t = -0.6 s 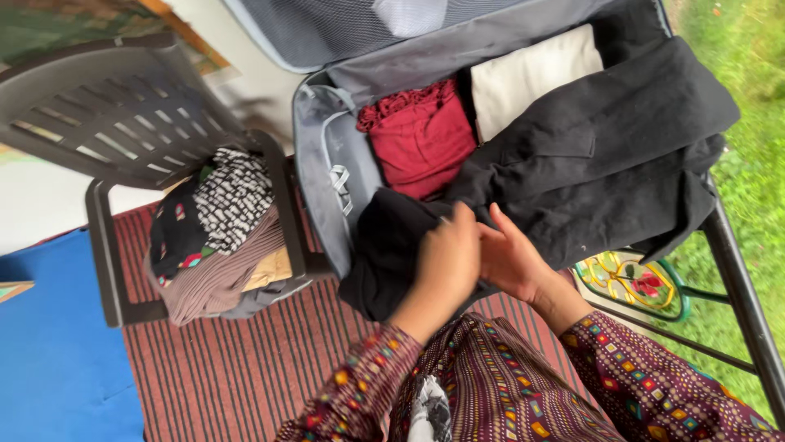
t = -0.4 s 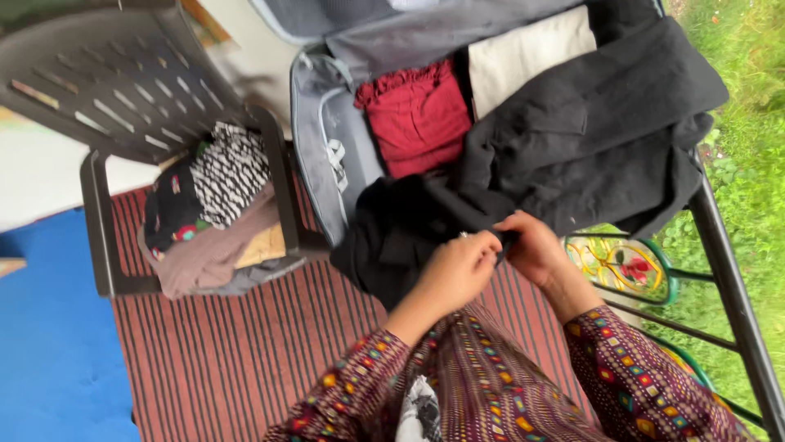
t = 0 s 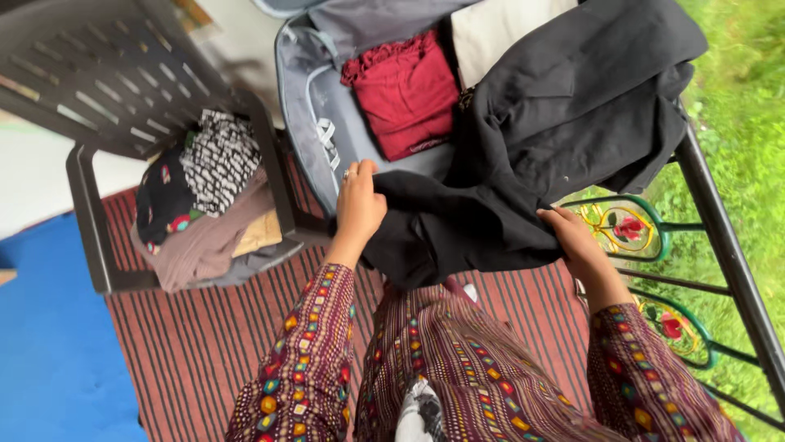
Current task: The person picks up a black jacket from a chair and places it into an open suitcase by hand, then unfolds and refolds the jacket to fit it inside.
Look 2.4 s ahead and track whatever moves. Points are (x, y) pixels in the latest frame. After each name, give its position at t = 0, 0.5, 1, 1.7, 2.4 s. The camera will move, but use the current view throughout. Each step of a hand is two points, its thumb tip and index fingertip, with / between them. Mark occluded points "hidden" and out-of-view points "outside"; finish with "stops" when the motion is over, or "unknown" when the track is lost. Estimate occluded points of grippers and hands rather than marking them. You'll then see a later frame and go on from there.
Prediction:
black jacket: (527, 141) (494, 172) (471, 151) (478, 155) (503, 153)
left hand: (372, 192)/(375, 170) (355, 197)/(368, 183) (326, 172)/(336, 155) (288, 173)/(294, 156) (308, 171)/(311, 169)
right hand: (542, 212)/(532, 213) (513, 239)/(532, 241) (383, 222)/(390, 170) (376, 232)/(361, 201) (470, 144)/(478, 162)

